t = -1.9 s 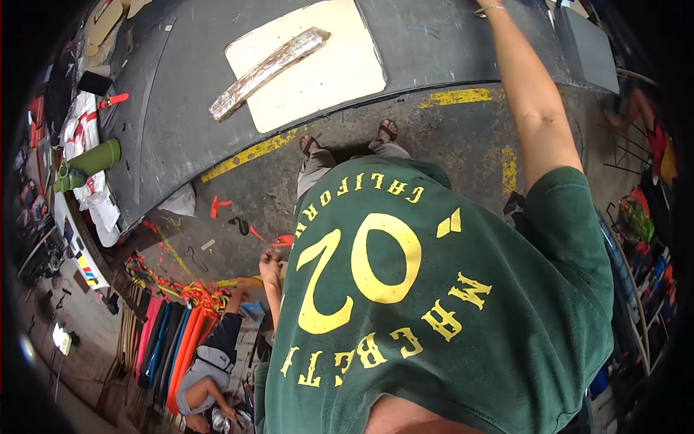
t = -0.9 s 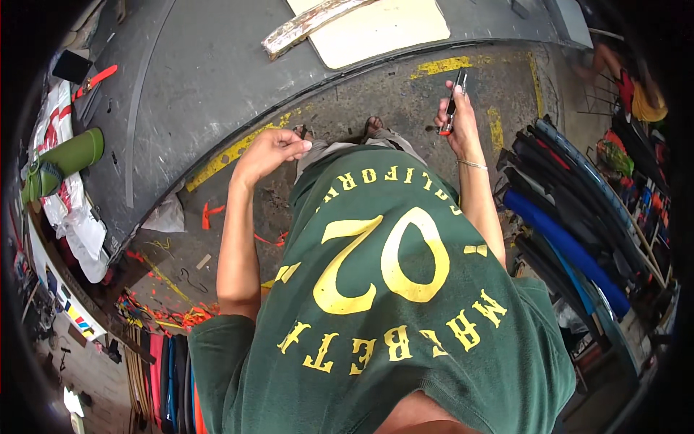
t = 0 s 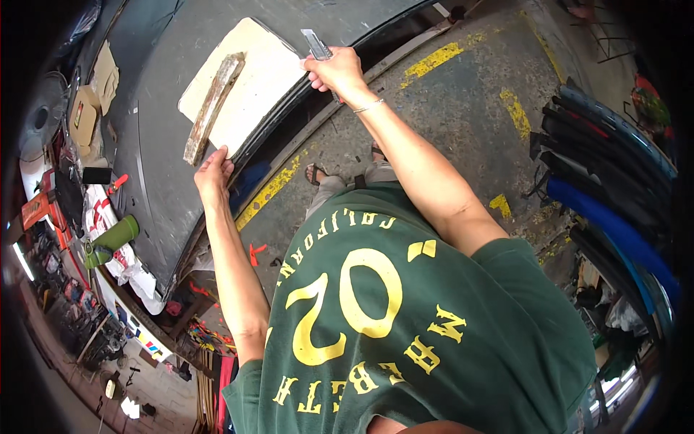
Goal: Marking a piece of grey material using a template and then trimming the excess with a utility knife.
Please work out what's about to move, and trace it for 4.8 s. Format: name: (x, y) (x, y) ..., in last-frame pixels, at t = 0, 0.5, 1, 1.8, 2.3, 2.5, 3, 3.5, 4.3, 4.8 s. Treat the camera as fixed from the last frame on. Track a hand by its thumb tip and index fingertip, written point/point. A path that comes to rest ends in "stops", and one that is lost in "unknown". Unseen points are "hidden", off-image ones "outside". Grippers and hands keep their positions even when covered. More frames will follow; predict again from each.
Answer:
utility knife: (323, 61) (319, 64) (279, 116) (267, 111) (265, 115) (261, 118) (268, 118) (269, 120) (343, 115) (347, 119)
cardboard template: (243, 87) (253, 89) (303, 71) stops
metal bar weight: (214, 105) (207, 111) (185, 154) stops
left hand: (227, 147)/(227, 151) (222, 140)/(216, 139) (244, 115)/(235, 109) (243, 112)/(234, 107) (243, 116)/(235, 110) (244, 117)/(235, 111) (245, 117)/(235, 110) (248, 117)/(235, 110) (316, 116)/(335, 103) (323, 123)/(346, 112)
right hand: (307, 62)/(313, 64) (297, 66)/(307, 64) (276, 119)/(276, 107) (268, 116)/(271, 111) (267, 120)/(271, 115) (264, 120)/(265, 112) (273, 122)/(276, 115) (273, 123)/(278, 115) (338, 122)/(347, 125) (343, 126)/(351, 130)

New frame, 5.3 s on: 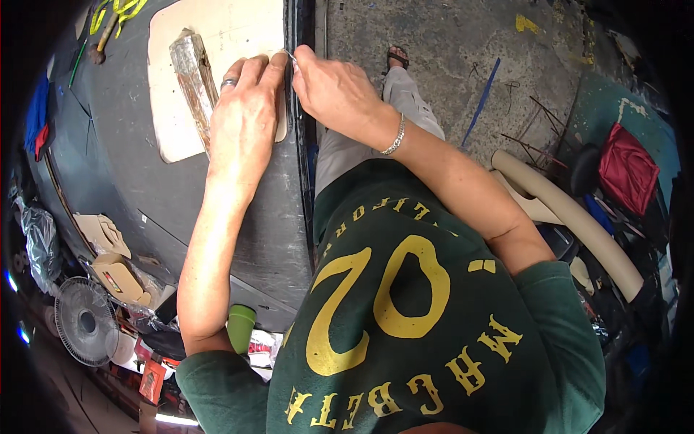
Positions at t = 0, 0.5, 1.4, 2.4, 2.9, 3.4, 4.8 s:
utility knife: (295, 61) (307, 52) (300, 57) (358, 121) (347, 121) (349, 111) hidden
cardboard template: (219, 67) (219, 67) (219, 67) (274, 40) (273, 44) (259, 58) (223, 103)
metal bar weight: (196, 91) (196, 91) (196, 91) (235, 97) (236, 96) (247, 111) (189, 95)
left hand: (275, 89)/(283, 55) (275, 90)/(285, 54) (272, 88)/(283, 56) outside (194, 0)/outside (166, 52)/(169, 43) (244, 180)/(244, 184)
right hand: (300, 73)/(311, 68) (309, 70)/(321, 65) (307, 68)/(317, 68) (317, 109)/(335, 109) (307, 113)/(325, 102) (313, 107)/(326, 99) (136, 102)/(139, 101)

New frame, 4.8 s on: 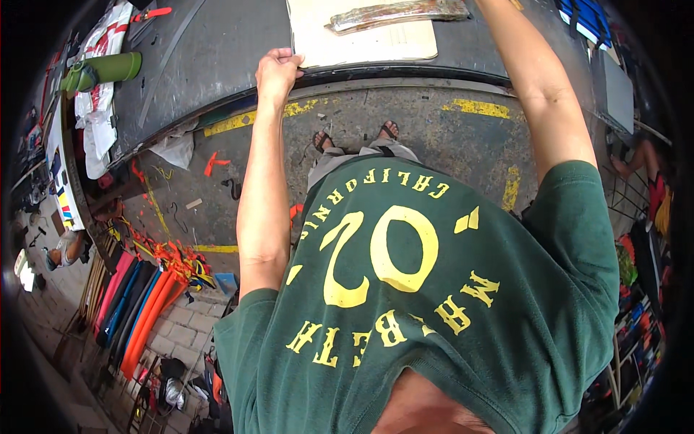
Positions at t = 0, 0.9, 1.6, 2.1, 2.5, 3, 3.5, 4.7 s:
utility knife: hidden (474, 40) (429, 74) (426, 70) (431, 70) (470, 83) (433, 69) (387, 52)
cardboard template: (363, 27) (362, 30) (362, 22) (357, 18) (361, 26) (390, 34) (478, 77) (478, 77)
metal bar weight: (399, 13) (399, 14) (387, 11) (383, 13) (381, 15) (410, 22) hidden hidden
grey rounded sheet: hidden (310, 5) hidden hidden outside hidden hidden hidden
left hand: (306, 55)/(295, 53) (307, 58)/(290, 52) (283, 61)/(272, 58) (284, 59)/(276, 62) (287, 60)/(279, 61) (328, 50)/(311, 41) (412, 46)/(415, 1) (376, 38)/outside
right hand: outside (442, 27)/(453, 31) (414, 55)/(422, 54) (412, 56)/(414, 52) (414, 55)/(418, 53) (455, 62)/(459, 60) (432, 71)/(438, 67) (389, 59)/(394, 57)

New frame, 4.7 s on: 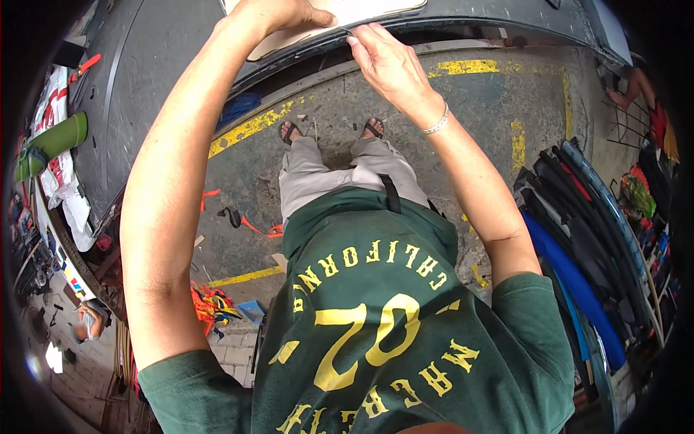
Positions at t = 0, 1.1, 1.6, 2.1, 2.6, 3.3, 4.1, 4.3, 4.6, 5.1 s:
utility knife: (351, 35) (360, 43) (414, 85) (438, 93) (441, 96) (440, 97) (445, 96) (445, 93) (445, 100) (442, 93)
left hand: (328, 21)/outside (339, 25)/outside (378, 42)/(391, 21) (415, 82)/(446, 83) (422, 91)/(451, 92) (422, 93)/(454, 95) (428, 91)/(455, 93) (428, 91)/(455, 92) (427, 90)/(454, 91) (432, 91)/(458, 93)
right hand: (356, 43)/(362, 39) (364, 54)/(375, 53) (410, 92)/(408, 86) (433, 98)/(433, 105) (433, 103)/(437, 109) (435, 106)/(436, 113) (438, 105)/(438, 110) (435, 101)/(438, 106) (437, 107)/(438, 112) (433, 103)/(436, 106)

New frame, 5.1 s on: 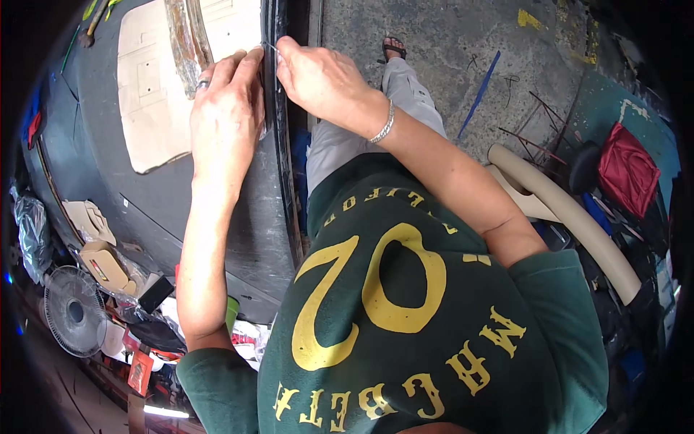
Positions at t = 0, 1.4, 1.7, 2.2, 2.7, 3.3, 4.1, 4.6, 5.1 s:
utility knife: (275, 50) (231, 144) (210, 127) (177, 87) (109, 105) (115, 91) (110, 94) stops
cardboard template: (184, 74) (184, 74) (168, 191) (165, 172) (130, 175) (115, 174) (111, 168) stops
metal bar weight: (189, 39) (189, 39) (154, 153) (132, 165) (106, 189) (105, 180) stops
grey rounded sheet: (180, 139) (180, 139) (180, 139) (180, 139) (180, 139) (180, 139) (238, 109) (236, 118) (254, 31)
left hand: (256, 78)/(261, 49) (223, 147)/(215, 152) (190, 136)/(162, 155) (164, 153)/(153, 161) (130, 174)/(124, 182) (129, 164)/(119, 175) (217, 196)/(223, 187) (223, 193)/(224, 188) (211, 102)/(209, 103)
right hand: (284, 62)/(294, 55) (253, 131)/(251, 121) (219, 124)/(222, 100) (206, 91)/(202, 63) (124, 103)/(129, 86) (121, 100)/(118, 85) (201, 83)/(211, 72) (221, 85)/(216, 67) outside

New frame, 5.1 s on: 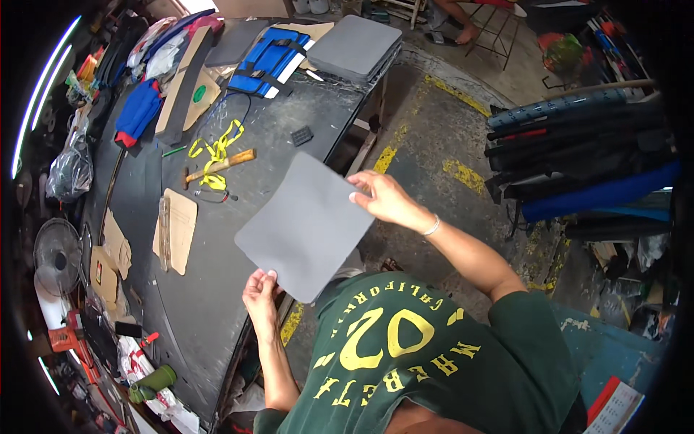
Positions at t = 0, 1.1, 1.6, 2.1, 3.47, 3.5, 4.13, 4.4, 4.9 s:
grey rounded sheet: (305, 226) (365, 16) (365, 34) (358, 43) (364, 57) (366, 56) (365, 57) (351, 44) (351, 44)
grey rounded sheet: (233, 41) (233, 41) (233, 41) (233, 41) (240, 45) (242, 44) (237, 44) (219, 46) (264, 125)
left hand: (274, 269)/(272, 268) (330, 65)/(328, 68) (329, 78)/(324, 85) (331, 83)/(327, 90) (229, 69)/(232, 72) (230, 68)/(232, 71) (228, 65)/(225, 68) (209, 70)/(201, 74) (258, 197)/(242, 200)
right hand: (355, 197)/(354, 180) (388, 26)/(387, 21) (378, 38)/(376, 34) (380, 40)/(376, 39) (406, 38)/(405, 39) (407, 38)/(406, 38) (410, 39)/(415, 35) (404, 28)/(404, 27) (311, 82)/(306, 111)

